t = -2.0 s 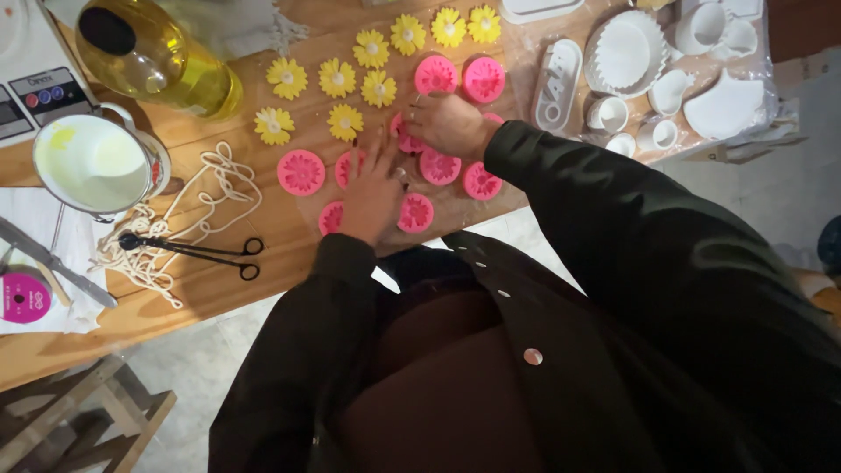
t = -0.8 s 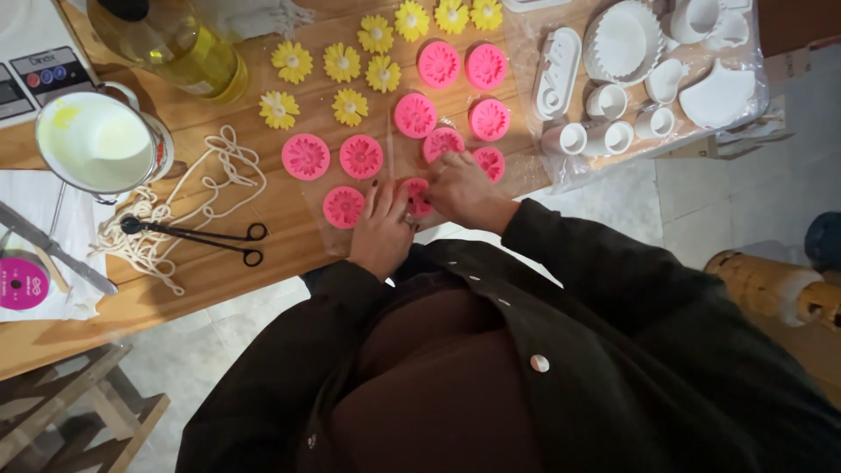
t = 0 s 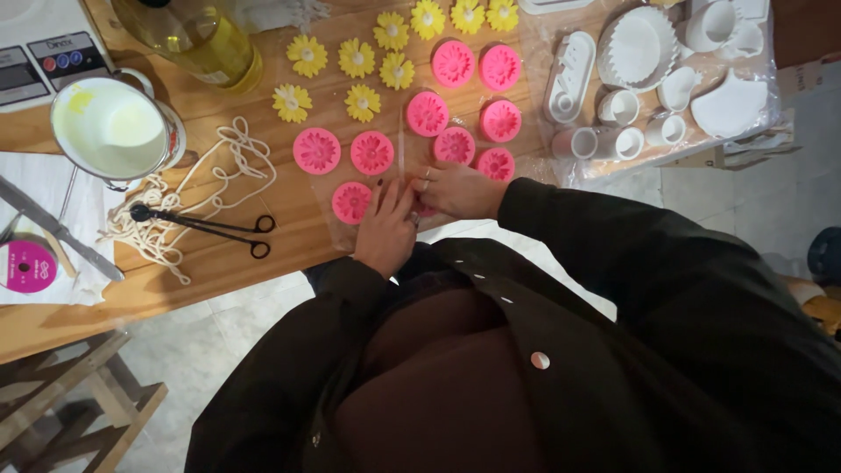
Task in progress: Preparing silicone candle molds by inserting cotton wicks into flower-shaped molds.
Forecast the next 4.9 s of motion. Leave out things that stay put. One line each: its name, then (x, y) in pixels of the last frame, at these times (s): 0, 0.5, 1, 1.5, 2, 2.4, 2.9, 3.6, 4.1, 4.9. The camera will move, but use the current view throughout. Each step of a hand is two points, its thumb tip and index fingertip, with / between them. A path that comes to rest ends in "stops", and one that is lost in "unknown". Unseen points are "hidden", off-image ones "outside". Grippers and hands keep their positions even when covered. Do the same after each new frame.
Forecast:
left hand: (415, 220)/(409, 210) (355, 220)/(333, 182) (351, 213)/(356, 174) (357, 225)/(355, 174) (357, 226)/(353, 168) (360, 226)/(355, 167) (354, 226)/(353, 172) (359, 169)/(359, 122) (361, 164)/(357, 118) (362, 166)/(353, 117)
right hand: (433, 209)/(425, 198) (444, 202)/(436, 195) (372, 209)/(363, 199) (373, 213)/(370, 203) (367, 212)/(359, 195) (366, 217)/(354, 195) (369, 221)/(359, 202) (379, 161)/(370, 146) (381, 160)/(376, 149) (379, 162)/(368, 150)

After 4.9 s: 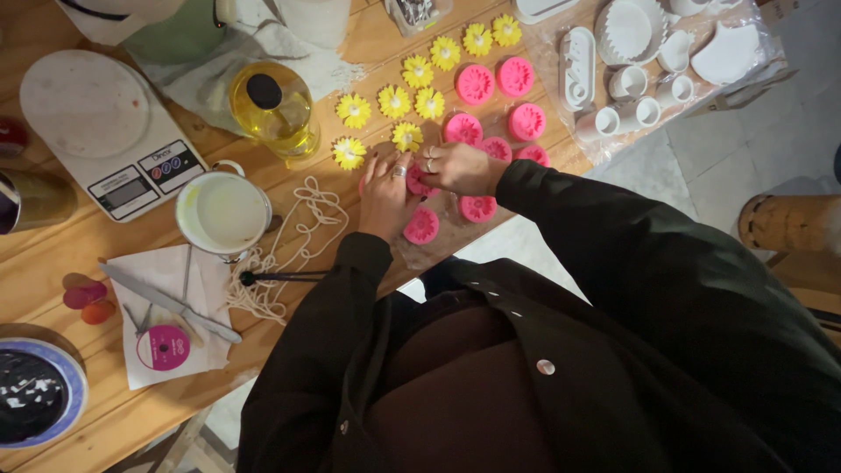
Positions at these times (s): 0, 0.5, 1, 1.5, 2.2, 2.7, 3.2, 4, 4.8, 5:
pink silicone flower mold: hidden hidden hidden (389, 186) (379, 192) (379, 191) (378, 193) (405, 201) (460, 264) (460, 267)
left hand: (422, 191)/(408, 152) (424, 192)/(409, 152) (423, 193)/(408, 152) (412, 197)/(395, 151) (393, 208)/(359, 169) (388, 211)/(363, 171) (388, 212)/(363, 172) (418, 229)/(390, 175) (463, 316)/(468, 256) (459, 320)/(465, 257)
right hand: (436, 184)/(425, 176) (431, 178)/(426, 172) (434, 183)/(429, 173) (428, 190)/(424, 175) (387, 194)/(390, 185) (385, 198)/(392, 197) (385, 199)/(386, 192) (471, 215)/(457, 199) (467, 266)/(457, 240) (467, 272)/(458, 237)

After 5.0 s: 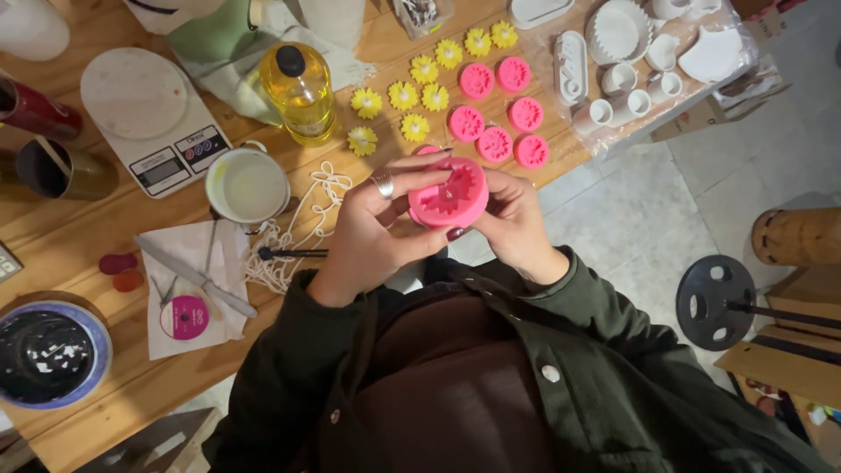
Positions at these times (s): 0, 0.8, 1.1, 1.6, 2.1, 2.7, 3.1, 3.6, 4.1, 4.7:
pink silicone flower mold: (448, 193) (383, 171) (384, 165) (376, 172) (379, 171) (381, 175) (381, 163) stops
black wick trimmer scissors: (297, 252) (297, 252) (297, 252) (297, 252) (297, 252) (297, 252) (297, 252) (297, 252) (290, 248) (213, 288)
left hand: (446, 234)/(450, 174) (394, 186)/(384, 160) (395, 183)/(381, 147) (383, 186)/(366, 149) (385, 187)/(371, 150) (379, 192)/(366, 157) (396, 264)/(399, 262) (360, 317)/(368, 325) (288, 357)/(291, 336) (204, 319)/(212, 304)
right hand: (456, 208)/(449, 179) (480, 168)/(469, 149) (460, 173)/(448, 161) (417, 160)/(410, 146) (391, 174)/(385, 170) (388, 179)/(381, 163) (403, 180)/(394, 172) (407, 277)/(409, 274) (320, 255)/(314, 232) (282, 306)/(288, 295)

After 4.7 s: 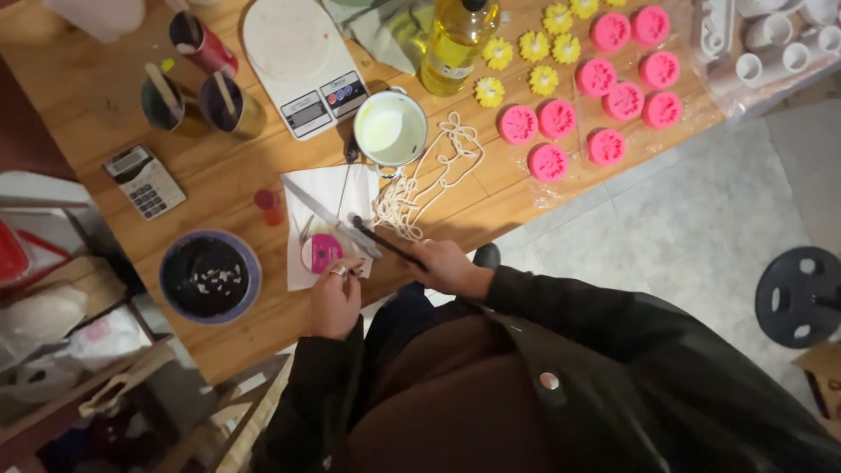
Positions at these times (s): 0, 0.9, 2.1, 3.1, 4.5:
black wick trimmer scissors: (392, 246) (391, 191) stops
tangled white cotton wick string: (415, 188) (410, 193) (403, 187) (393, 186) (456, 185)
left hand: (352, 273)/(359, 260) (371, 254)/(378, 244) (436, 230)/(414, 182) (367, 200)/(373, 185) (417, 185)/(414, 186)
right hand: (411, 266)/(416, 256) (450, 128)/(451, 118) (461, 210)/(452, 201) (546, 90)/(547, 87) (486, 211)/(490, 188)

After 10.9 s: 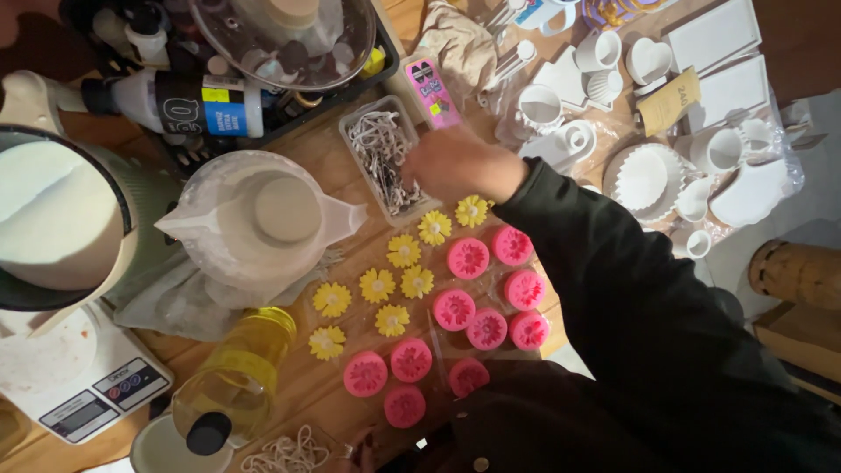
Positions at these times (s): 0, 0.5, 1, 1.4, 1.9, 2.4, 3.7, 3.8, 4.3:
tangled white cotton wick string: (285, 453) (285, 453) (285, 453) (285, 453) (285, 453) (285, 453) (323, 451) outside outside
right hand: (429, 179)/(414, 186) (426, 170)/(396, 183) (429, 185)/(411, 179) (431, 179)/(428, 170) (489, 135)/(442, 118) outside outside outside outside

